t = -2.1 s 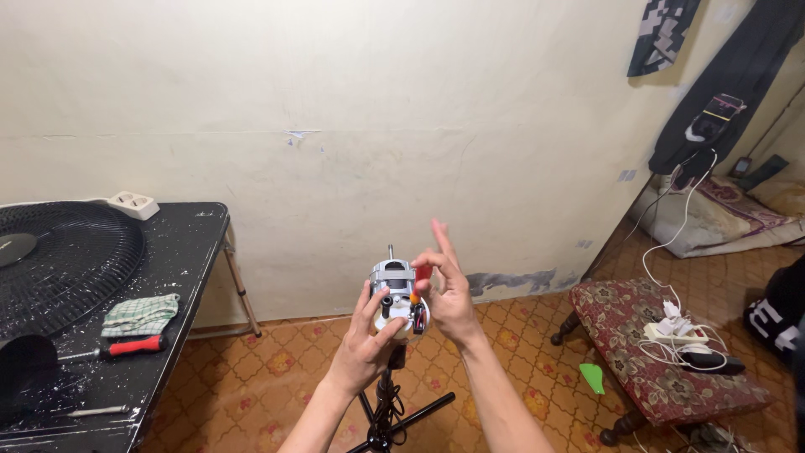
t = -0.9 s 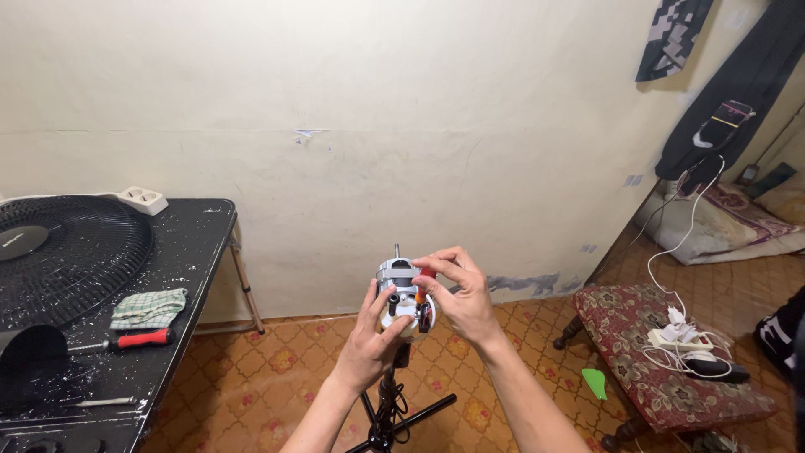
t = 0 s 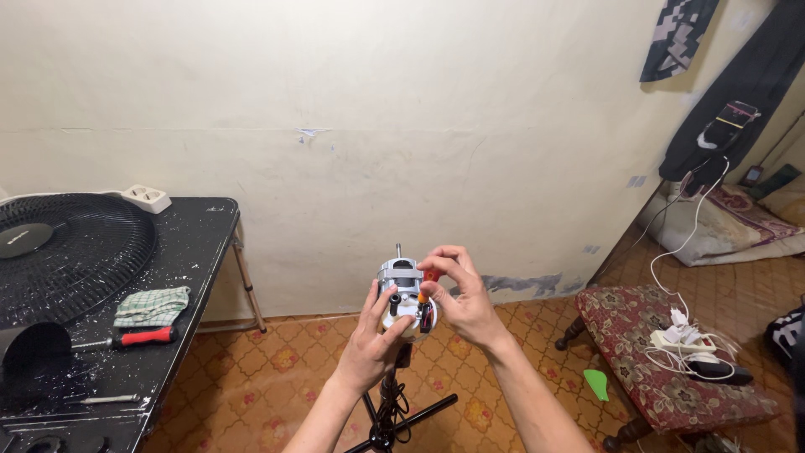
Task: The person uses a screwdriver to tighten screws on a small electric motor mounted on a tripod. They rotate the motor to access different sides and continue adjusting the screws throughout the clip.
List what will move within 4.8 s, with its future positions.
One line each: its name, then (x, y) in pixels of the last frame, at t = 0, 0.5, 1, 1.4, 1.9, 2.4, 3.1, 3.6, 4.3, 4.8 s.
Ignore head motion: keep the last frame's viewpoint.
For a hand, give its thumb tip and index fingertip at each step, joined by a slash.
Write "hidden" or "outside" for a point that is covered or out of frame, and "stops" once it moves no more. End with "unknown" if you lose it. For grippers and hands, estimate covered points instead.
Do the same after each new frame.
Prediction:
red and orange screwdriver: (428, 284) (419, 285) (422, 284) (421, 289) (424, 291) (426, 288) (425, 289) (427, 283) (445, 278) (450, 287)
left hand: (406, 339)/(412, 315) (402, 350)/(374, 336) (404, 329)/(377, 288) (407, 339)/(406, 308) (402, 336)/(406, 319) (408, 325)/(411, 314) (408, 326)/(411, 314) (410, 323)/(407, 312) (410, 316)/(408, 305) (402, 288)/(401, 282)
right hand: (425, 282)/(421, 267) (423, 282)/(419, 255) (423, 285)/(417, 258) (423, 292)/(415, 267) (426, 291)/(419, 265) (432, 291)/(426, 261) (428, 292)/(420, 265) (425, 294)/(425, 255) (444, 285)/(455, 250) (429, 284)/(424, 277)

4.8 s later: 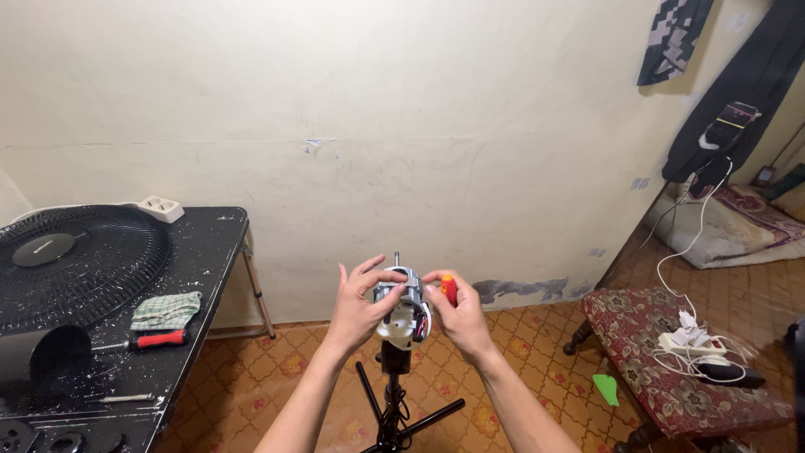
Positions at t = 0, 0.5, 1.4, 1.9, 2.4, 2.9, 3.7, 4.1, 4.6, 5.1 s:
red and orange screwdriver: (449, 291) (436, 286) (430, 308) (437, 311) (439, 364) (448, 356) (390, 341) (349, 373) (311, 379) (313, 378)
small silver screw: hidden hidden (391, 311) (366, 303) (369, 339) (383, 341) (337, 345) (284, 412) outside outside
left hand: (402, 291)/(402, 285) (403, 292)/(409, 272) (340, 276)/(397, 244) (309, 276)/(370, 240) (322, 304)/(385, 271) (332, 302)/(397, 270) (351, 345)/(362, 335) (311, 402)/(313, 397) (149, 430)/(153, 419) outside
right hand: (429, 288)/(424, 280) (411, 283)/(410, 284) (406, 308)/(400, 302) (421, 315)/(402, 308) (415, 375)/(404, 357) (417, 358)/(411, 345) (366, 345)/(358, 338) (324, 394)/(317, 372) (282, 395)/(284, 388) (287, 393)/(289, 387)

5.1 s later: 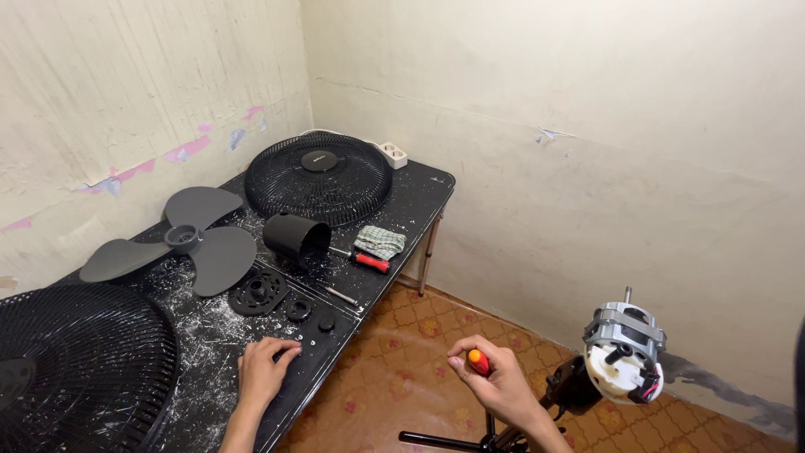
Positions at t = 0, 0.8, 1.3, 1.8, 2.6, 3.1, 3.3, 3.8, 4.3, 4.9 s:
red and orange screwdriver: (479, 362) (512, 351) (603, 372) (683, 418) (641, 406) (640, 405) (640, 404) (646, 405) (639, 409) (636, 411)
left hand: (297, 351)/(295, 349) (282, 340)/(282, 333) (498, 399)/(490, 383) (628, 433)/(613, 424) (607, 402)/(602, 362) (610, 397)/(611, 367) (613, 405)/(617, 371) (608, 403)/(628, 376) (602, 399)/(627, 384) (603, 406)/(622, 383)
right hand: (453, 361)/(455, 357) (487, 350)/(484, 349) (623, 366)/(597, 367) (725, 416)/(686, 407) (617, 393)/(608, 384) (617, 392)/(610, 386) (615, 391)/(610, 391) (623, 393)/(626, 394) (615, 399)/(617, 396) (605, 405)/(608, 397)

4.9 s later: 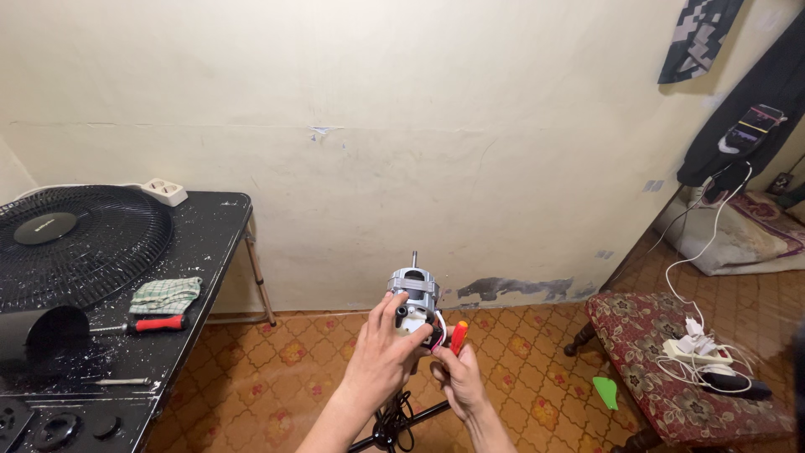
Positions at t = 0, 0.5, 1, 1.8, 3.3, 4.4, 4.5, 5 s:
red and orange screwdriver: (458, 338) (458, 339) (460, 345) (470, 346) (463, 333) (463, 333) (456, 328) (449, 285)
silver fan motor on a black stand: (414, 298) (420, 296) (420, 298) (432, 301) (412, 304) (410, 304) (407, 304) (408, 283)
left hand: (424, 352)/(429, 326) (431, 353)/(437, 322) (431, 349)/(436, 324) (436, 359)/(443, 326) (419, 351)/(391, 315) (414, 366)/(395, 307) (416, 359)/(404, 318) (420, 323)/(408, 295)
right hand: (436, 347)/(437, 338) (444, 349)/(440, 335) (441, 348)/(442, 339) (452, 335)/(450, 339) (447, 336)/(440, 320) (432, 345)/(449, 316) (423, 347)/(445, 301) (424, 291)/(426, 268)

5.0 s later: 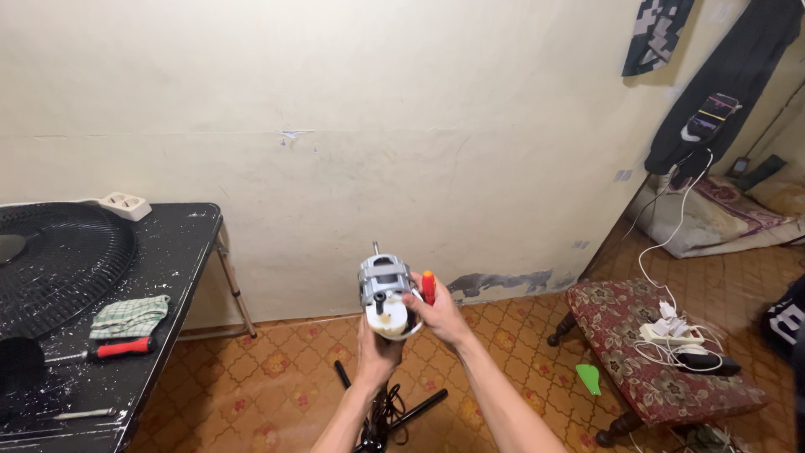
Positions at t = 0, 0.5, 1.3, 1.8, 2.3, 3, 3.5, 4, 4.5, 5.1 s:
red and orange screwdriver: (428, 288) (419, 306) (457, 357) (422, 375) (414, 377) (391, 358) (390, 341) stops
silver fan motor on a black stand: (386, 289) (371, 286) (378, 311) (378, 311) (378, 311) (368, 278) (367, 277) (367, 274) (369, 276) (373, 280)
left hand: (401, 329)/(387, 301) (390, 326)/(370, 303) (417, 392)/(411, 382) (390, 370)/(393, 364) (403, 365)/(349, 335) (384, 318)/(350, 251) (385, 309)/(345, 298) (385, 306)/(352, 295) (388, 308)/(357, 296) (393, 311)/(365, 301)
right hand: (403, 296)/(404, 273) (399, 315)/(399, 304) (483, 334)/(461, 347) (433, 375)/(427, 374) (412, 388)/(409, 377) (384, 362)/(385, 349) (383, 348)/(386, 334) stops

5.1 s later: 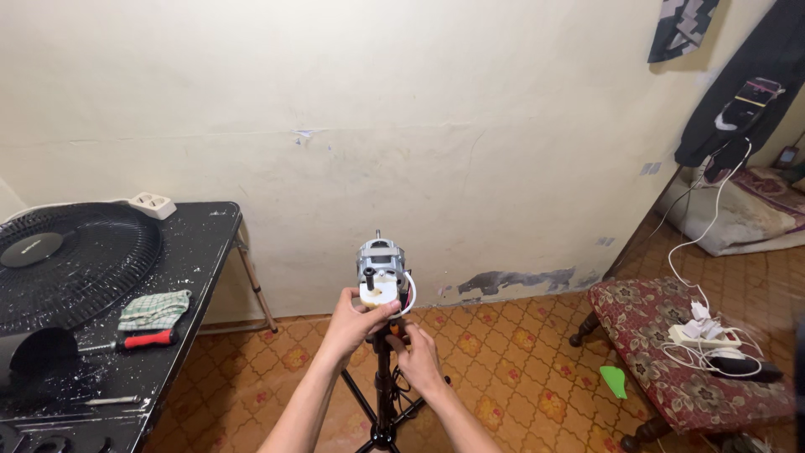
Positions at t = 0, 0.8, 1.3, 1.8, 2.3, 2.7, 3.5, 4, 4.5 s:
left hand: (396, 303)/(370, 292) (381, 307)/(380, 307) (386, 304)/(384, 307) (387, 308)/(385, 310) (386, 307)/(383, 310) (386, 320)/(382, 307) (362, 323)/(377, 322) (364, 323)/(378, 322) (383, 337)/(375, 316)
right hand: (390, 337)/(394, 327) (394, 345)/(397, 335) (394, 339)/(396, 332) (395, 341)/(395, 331) (394, 340)/(395, 330) (394, 341)/(397, 332) (399, 352)/(403, 335) (396, 348)/(396, 338) (396, 345)/(398, 334)

